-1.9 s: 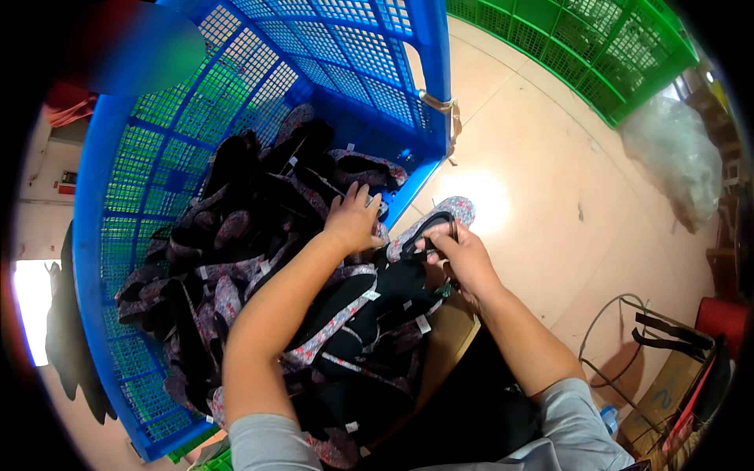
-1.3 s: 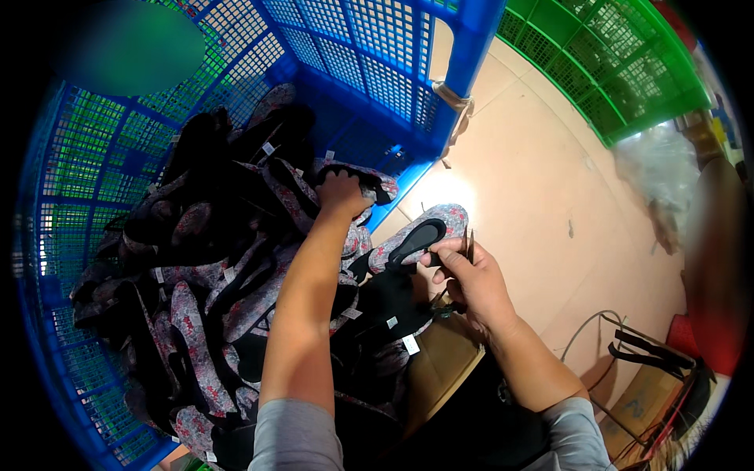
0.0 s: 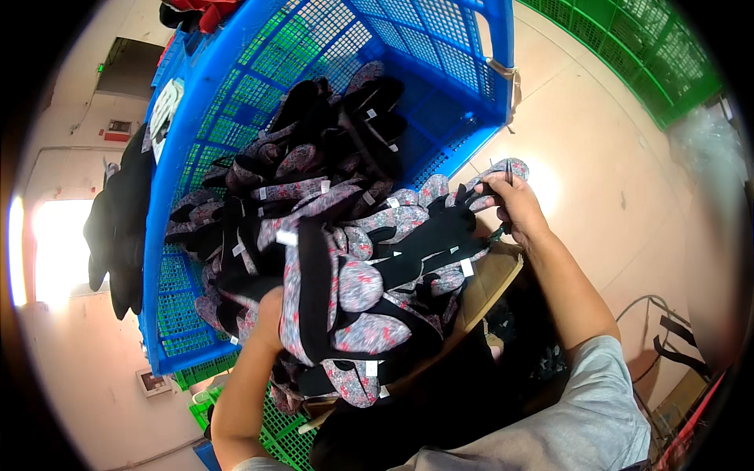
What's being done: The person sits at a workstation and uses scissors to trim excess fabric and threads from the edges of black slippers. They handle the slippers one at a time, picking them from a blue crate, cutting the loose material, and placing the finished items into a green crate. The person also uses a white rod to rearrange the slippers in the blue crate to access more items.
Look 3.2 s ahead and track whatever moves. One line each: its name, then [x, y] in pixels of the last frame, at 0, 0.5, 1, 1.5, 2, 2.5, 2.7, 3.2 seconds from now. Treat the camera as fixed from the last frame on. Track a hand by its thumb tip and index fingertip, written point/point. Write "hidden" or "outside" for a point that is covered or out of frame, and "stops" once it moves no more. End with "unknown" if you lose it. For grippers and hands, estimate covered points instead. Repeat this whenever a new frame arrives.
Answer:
small thread scissors: [509, 175] [508, 175] [502, 176] [517, 170] [521, 172] [521, 171] [529, 170] [532, 170]
floral slipper with black lining: [492, 183] [480, 186] [478, 185] [495, 179] [493, 167] [487, 164] [481, 167] [493, 171]
bunch of floral slippers: [330, 294] [312, 340] [275, 338] [256, 331] stops
black-soled floral slipper: hidden [447, 112] [447, 112] [447, 112] [447, 112] [418, 103] [423, 121] [494, 211]
left hand: [314, 317]/[313, 292] [334, 366]/[324, 355] [286, 362]/[274, 352] [330, 262]/[333, 242] [468, 150]/[475, 138] [454, 133]/[454, 135] [481, 135]/[478, 132] [501, 222]/[487, 213]
right hand: [493, 179]/[487, 181] [491, 181]/[486, 182] [484, 178]/[480, 180] [499, 169]/[494, 170] [502, 170]/[497, 171] [503, 170]/[498, 168] [510, 167]/[506, 165] [515, 167]/[508, 167]

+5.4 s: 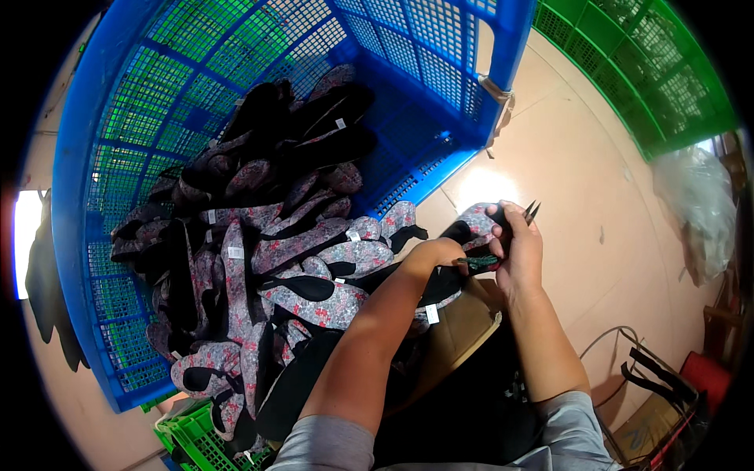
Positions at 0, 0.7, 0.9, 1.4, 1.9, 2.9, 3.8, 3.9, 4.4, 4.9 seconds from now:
small thread scissors: [529, 214] [519, 209] [521, 206] [508, 203] [493, 208] [504, 209] stops
floral slipper with black lining: [471, 226] [255, 232] [208, 348] [248, 356] [245, 387] stops
black-soled floral slipper: [459, 241] [256, 233] [182, 345] [212, 375] [201, 393] stops
pair of black-soled floral slippers: hidden [413, 295] [413, 295] [413, 295] [413, 295] [413, 295] [413, 295] [413, 295] [422, 248] [430, 247]
left hand: [463, 275]/[457, 268] [281, 300]/[258, 274] [219, 406]/[187, 369] [256, 405]/[238, 373] [249, 423]/[230, 398] [434, 275]/[423, 245] [437, 274]/[415, 230] [437, 275]/[414, 231] [432, 266]/[415, 240] [441, 273]/[415, 246]
right hand: [508, 207]/[501, 204] [501, 202]/[492, 197] [497, 201]/[490, 197] [489, 203]/[483, 205] [470, 209]/[465, 212] [481, 210]/[478, 208] stops

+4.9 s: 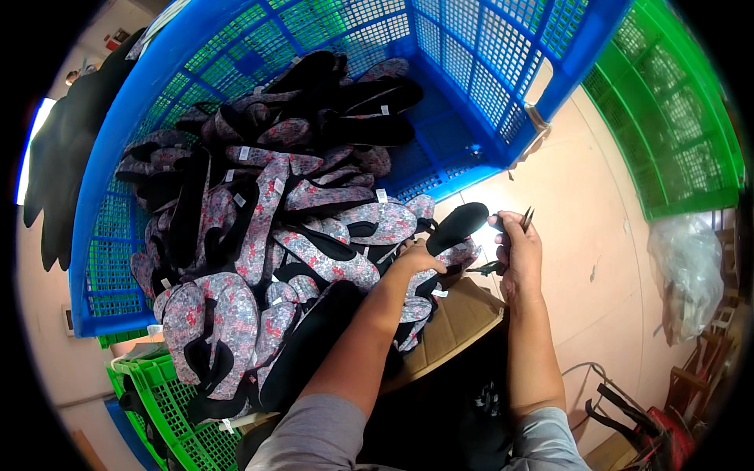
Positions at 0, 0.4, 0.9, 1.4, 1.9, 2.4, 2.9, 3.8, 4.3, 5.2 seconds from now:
small thread scissors: [525, 220] [524, 219] [547, 223] [542, 222] [536, 220] [536, 219] [521, 283] [631, 291] [608, 276] [591, 458]
white rod: [247, 420] [247, 420] [247, 420] [247, 420] [247, 420] [247, 420] [247, 420] [298, 417] [289, 435] [333, 449]
pair of black-soled floral slippers: [452, 237] [467, 245] [454, 200] [395, 229] [179, 291] [164, 264] stops
left hand: [443, 272]/[421, 242] [441, 279]/[434, 249] [444, 243]/[428, 224] [274, 301]/[281, 239] [185, 351]/[171, 318] [201, 351]/[195, 319] [239, 448]/[233, 438] [267, 423]/[263, 419] [239, 445]/[234, 440] outside/[330, 466]
right hand: [507, 216]/[503, 214] [505, 215]/[501, 213] [528, 212]/[522, 209] [529, 210]/[522, 205] [521, 210]/[514, 206] [521, 210]/[514, 206] [530, 278]/[523, 267] [620, 276]/[630, 259] [597, 265]/[600, 250] [568, 462]/[564, 453]

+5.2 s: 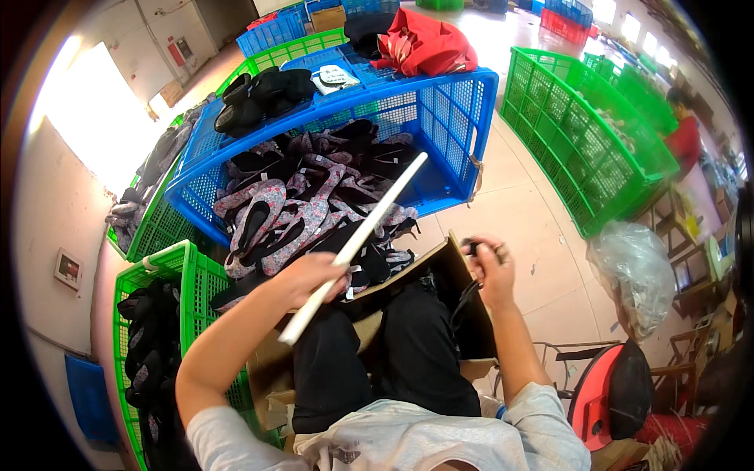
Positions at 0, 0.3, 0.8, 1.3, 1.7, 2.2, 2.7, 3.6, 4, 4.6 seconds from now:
small thread scissors: [498, 252] [485, 242] [471, 232] [459, 248] [435, 223] [420, 219] [506, 256] [502, 248] [490, 221] [510, 256]
white rod: [356, 244] [438, 203] [442, 199] [429, 207] [411, 190] [352, 184] [444, 198] [461, 193] [452, 188] [450, 220]
pink and grey floral slipper: hidden hidden hidden hidden hidden hidden [395, 132] [419, 147] [409, 154] [397, 161]
left hand: [345, 271]/[345, 272] [440, 215]/[442, 225] [455, 213]/[458, 221] [440, 212]/[439, 217] [419, 192]/[417, 198] [375, 180]/[375, 189] [446, 191]/[447, 196] [465, 213]/[466, 219] [420, 219]/[421, 220] [392, 192]/[375, 184]
right hand: [480, 247]/[473, 238] [435, 261]/[441, 240] [463, 239]/[466, 228] [454, 253]/[456, 239] [433, 229]/[434, 217] [423, 225]/[410, 206] [497, 260]/[496, 245] [494, 252]/[496, 239] [491, 228]/[487, 215] [505, 264]/[500, 250]

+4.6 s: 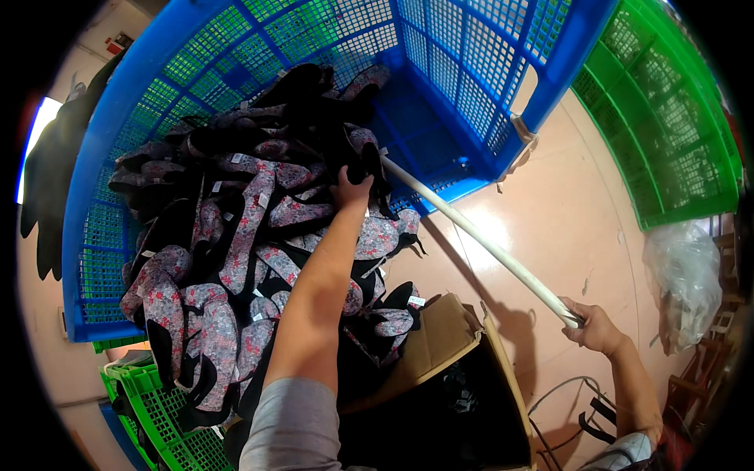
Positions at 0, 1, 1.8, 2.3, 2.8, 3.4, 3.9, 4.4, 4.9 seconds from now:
small thread scissors: [574, 318] [532, 313] [508, 292] [503, 328] [584, 348] hidden hidden hidden hidden
white rod: [477, 234] [448, 223] [417, 201] [307, 297] [424, 258] [436, 175] [422, 180] [404, 161] [277, 283]
pink and grey floral slipper: [368, 153] [366, 144] [339, 117] [136, 260] [192, 239] [179, 249] stops
floral slipper with black sole: [344, 147] [320, 127] [148, 299] stops
grey floral slipper: [365, 82] [365, 82] [365, 82] [365, 82] [365, 82] [365, 82] [363, 81] [332, 50] [110, 290]
left hand: [373, 178]/[344, 166] [344, 156]/[338, 148] [176, 319]/[163, 310] [161, 290]/[146, 264] [166, 234]/[162, 219] [379, 246]/[381, 226] [408, 251]/[408, 237] [408, 180]/[411, 185] [304, 272]/[319, 280]
right hand: [565, 333]/[559, 301] [524, 326]/[517, 295] [499, 303]/[491, 269] [497, 339]/[471, 316] [566, 351]/[559, 326] [466, 253]/[468, 229] [451, 254]/[454, 231] [454, 265]/[454, 231] [424, 322]/[392, 291]

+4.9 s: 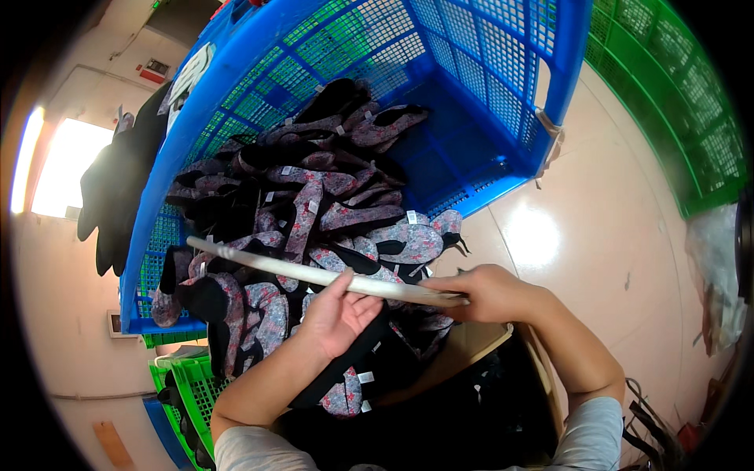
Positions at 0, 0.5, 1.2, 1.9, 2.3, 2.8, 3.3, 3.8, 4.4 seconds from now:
small thread scissors: hidden [565, 290] [515, 277] [530, 249] [486, 250] [443, 283] [572, 323] [598, 323] [560, 301]
white rod: [324, 278] [468, 195] [364, 209] [439, 185] [398, 196] [313, 261] [384, 268] [493, 251] [472, 212]
left hand: [349, 268]/[363, 276] [493, 208]/[498, 216] [404, 209]/[410, 215] [460, 185]/[473, 196] [409, 193]/[422, 201] [339, 255]/[350, 256] [426, 275]/[433, 271] [487, 234]/[496, 242] [467, 200]/[472, 204]
right hand: [459, 313]/[429, 284] [550, 303]/[549, 270] [504, 289]/[488, 252] [531, 265]/[516, 231] [488, 263]/[470, 230] [448, 294]/[416, 271] [562, 337]/[547, 309] [581, 338]/[575, 309] [543, 312]/[540, 283]

